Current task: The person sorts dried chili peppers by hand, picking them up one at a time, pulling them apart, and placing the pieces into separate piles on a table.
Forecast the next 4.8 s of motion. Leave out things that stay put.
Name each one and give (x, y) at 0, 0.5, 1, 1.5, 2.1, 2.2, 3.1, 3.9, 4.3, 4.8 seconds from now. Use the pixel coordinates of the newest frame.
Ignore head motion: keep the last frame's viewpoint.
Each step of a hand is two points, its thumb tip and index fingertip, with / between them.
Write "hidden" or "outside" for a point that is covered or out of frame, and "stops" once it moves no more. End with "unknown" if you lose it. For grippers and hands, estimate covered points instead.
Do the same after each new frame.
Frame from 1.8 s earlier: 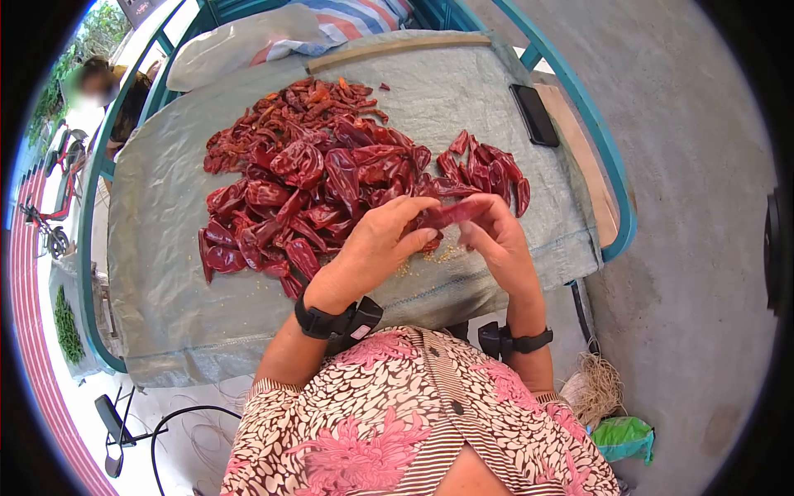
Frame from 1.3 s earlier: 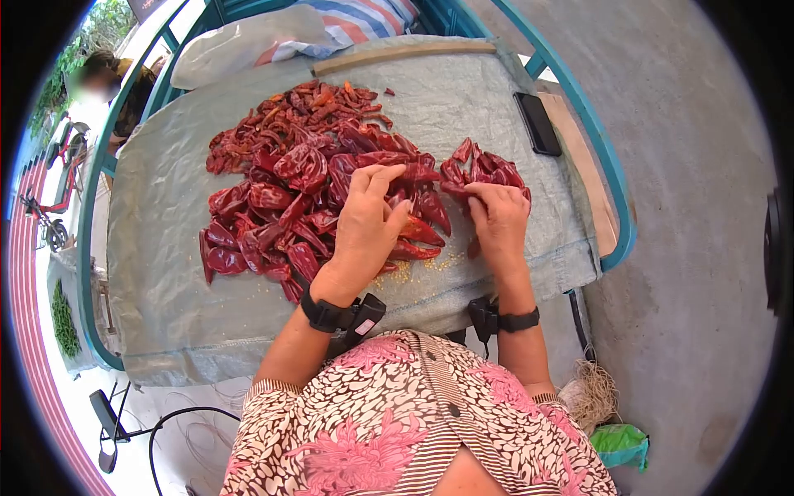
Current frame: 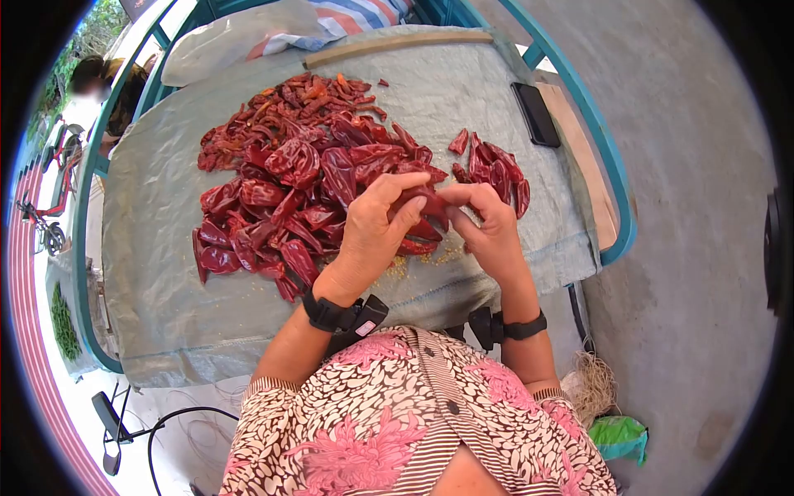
stubby dark red chili: (428, 202) (477, 209) hidden hidden hidden hidden hidden hidden hidden hidden
thin dark red chili: hidden (427, 175) (443, 196) (498, 217) hidden hidden hidden hidden hidden hidden
bunch of dark red chilies: (499, 171) (499, 171) (499, 171) (499, 171) (499, 171) (499, 171) (499, 171) (477, 150) (459, 146) (482, 157)
left hand: (422, 203)/(422, 175) (406, 198)/(410, 172) (421, 206)/(418, 181) (406, 202)/(409, 181) (405, 204)/(416, 188) (404, 205)/(414, 189) (412, 206)/(419, 186) (394, 195)/(371, 150) (398, 195)/(367, 149) (411, 200)/(381, 154)
right hand: (454, 209)/(449, 192) (493, 227)/(496, 206) (491, 219)/(496, 203) (499, 227)/(501, 207) (467, 198)/(479, 166) (471, 197)/(477, 175) (462, 198)/(467, 185) (482, 155)/(481, 126) (468, 156)/(454, 143) (463, 157)/(470, 140)

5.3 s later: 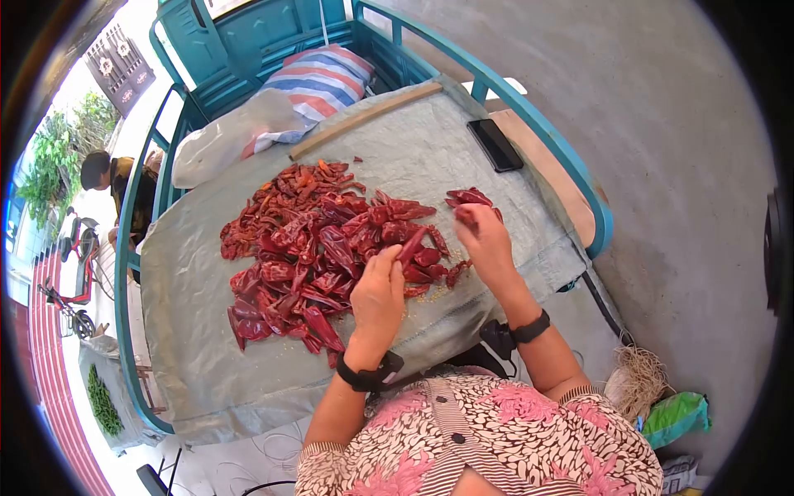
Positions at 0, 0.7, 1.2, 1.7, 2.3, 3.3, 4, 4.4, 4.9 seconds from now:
long slender red chili: (411, 246) (404, 217) (404, 217) (404, 217) (404, 217) (404, 217) (404, 217) (418, 219) (420, 233)
glossy maroon chili: hidden (451, 221) (419, 224) (414, 227) (407, 230) (436, 229) (450, 201) stops
bunch of dark red chilies: (470, 203) (484, 195) (468, 194) (471, 198) (458, 204) (463, 220) (456, 227) stops
left hand: (397, 263)/(396, 244) (458, 243)/(446, 206) (432, 234)/(414, 221) (451, 227)/(446, 210) (426, 216)/(401, 194) (434, 233)/(424, 223) (431, 246)/(423, 226) (421, 235)/(420, 226) (416, 260)/(417, 245)
right hand: (456, 225)/(460, 209) (457, 227)/(457, 206) (475, 204)/(471, 178) (481, 202)/(475, 185) (458, 211)/(450, 189) (467, 210)/(459, 201) (469, 202)/(464, 185) (476, 228)/(475, 207) (468, 220)/(466, 200)

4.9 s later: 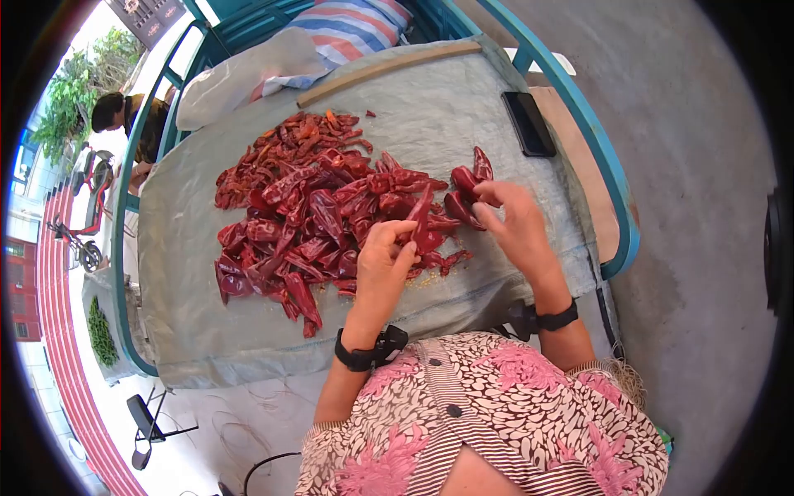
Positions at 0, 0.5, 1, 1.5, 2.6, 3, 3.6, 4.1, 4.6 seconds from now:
long slender red chili: (421, 213) (468, 183) (495, 198) stops
wrinkled narrow red chili: hidden hidden hidden hidden hidden hidden (429, 153) (422, 128) (422, 128)
left hand: (410, 243)/(414, 227) (407, 244)/(413, 228) (394, 219)/(385, 194) (410, 237)/(408, 223) (398, 233)/(391, 212) (386, 232)/(378, 208) (396, 239)/(386, 214) (403, 245)/(399, 222) (403, 245)/(402, 225)
right hand: (478, 210)/(480, 186) (485, 188)/(489, 168) (476, 226)/(480, 210) (431, 235)/(422, 203) (435, 214)/(426, 199) (421, 191)/(411, 173) (432, 162)/(432, 141) (415, 188)/(407, 172) (416, 194)/(400, 185)

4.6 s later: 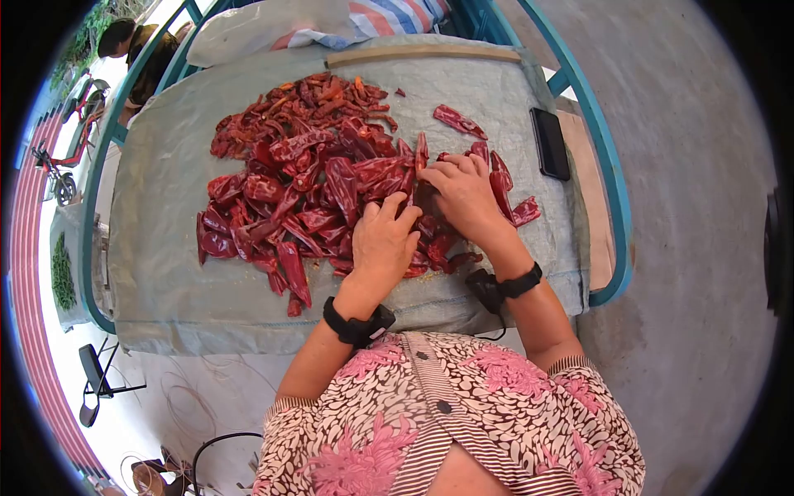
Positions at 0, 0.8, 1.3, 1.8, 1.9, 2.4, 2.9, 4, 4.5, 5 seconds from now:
crumpled dark red chili: hidden hidden (414, 156) (471, 163) (476, 161) (476, 161) (476, 161) hidden hidden hidden
left hand: (414, 235)/(418, 214) (418, 235)/(425, 210) (416, 234)/(427, 212) (414, 229)/(419, 206) (409, 227)/(414, 202) (442, 251)/(443, 215) (427, 212)/(421, 179) (433, 224)/(431, 214) (405, 272)/(412, 237) (398, 270)/(407, 241)
right hand: (437, 186)/(423, 173) (425, 158)/(404, 146) (428, 150)/(413, 147) (490, 169)/(496, 156) (496, 167)/(505, 151) (484, 194)/(494, 168) (462, 228)/(458, 199) (478, 230)/(489, 203) (483, 226)/(494, 206) (462, 252)/(462, 232)

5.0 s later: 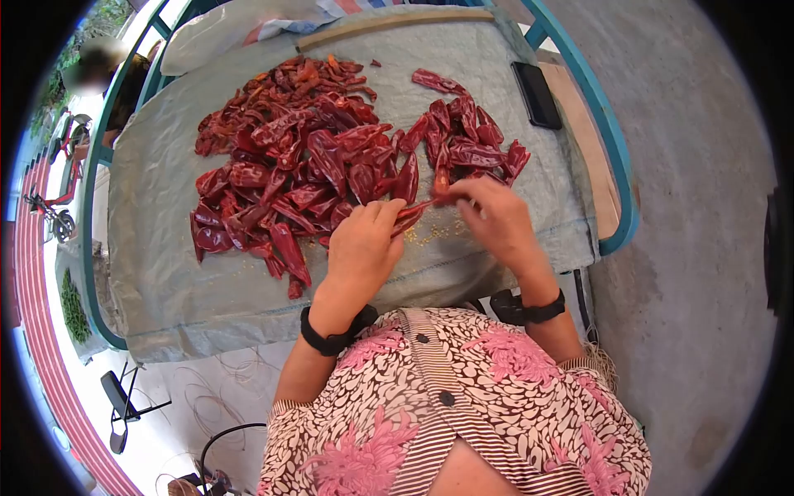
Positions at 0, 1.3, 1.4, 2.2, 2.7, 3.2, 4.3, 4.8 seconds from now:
orange-red chili: (412, 213) (423, 219) (444, 195) hidden hidden hidden hidden hidden
left hand: (394, 236)/(399, 203) (396, 196)/(398, 169) (382, 197)/(382, 171) (353, 196)/(335, 144) stops
right hand: (459, 209)/(456, 187) (446, 218)/(432, 201) (465, 199)/(458, 180) (404, 185)/(388, 173) (410, 146)/(409, 108) (429, 118)/(421, 96) (349, 121)/(348, 99) (397, 110)/(396, 98)

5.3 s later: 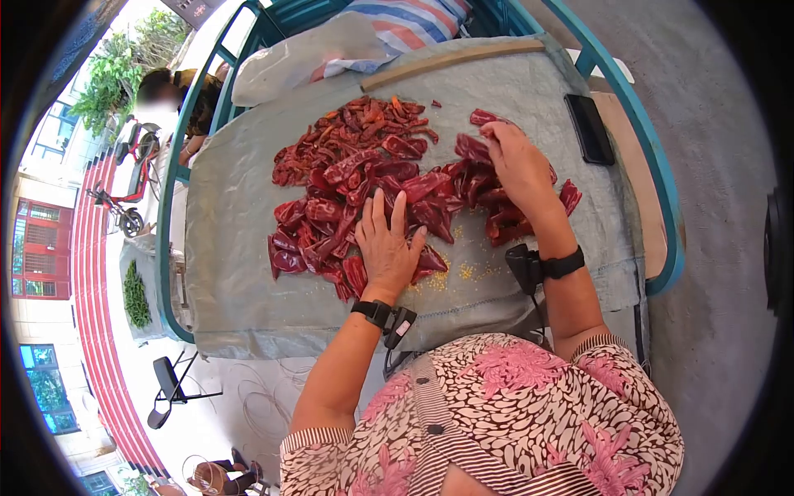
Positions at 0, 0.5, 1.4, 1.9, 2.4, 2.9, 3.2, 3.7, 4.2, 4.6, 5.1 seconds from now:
wide tapered maroon chili: hidden (432, 221) (419, 221) (412, 221) (416, 233) (426, 236) (472, 215) (467, 222) (461, 229) (461, 229) hidden
short purplish red chili: hidden hidden hidden hidden hidden hidden hidden (395, 194) (403, 207) (443, 197) hidden
left hand: (421, 229)/(399, 192) (375, 210)/(368, 190) (424, 237)/(425, 201) (397, 231)/(389, 208) (398, 235)/(395, 215) (414, 239)/(412, 218) (397, 233)/(393, 210) (397, 226)/(395, 209) (397, 235)/(383, 203) (398, 223)/(395, 197) (387, 216)/(387, 201)
right hand: (489, 139)/(486, 128) (433, 193)/(423, 177) (475, 171)/(476, 145) (442, 223)/(441, 187) (486, 208)/(491, 182) (443, 233)/(444, 200) (488, 196)/(485, 174) (440, 193)/(419, 180) (485, 198)/(479, 160) (483, 218)/(476, 201) (434, 209)/(413, 186)

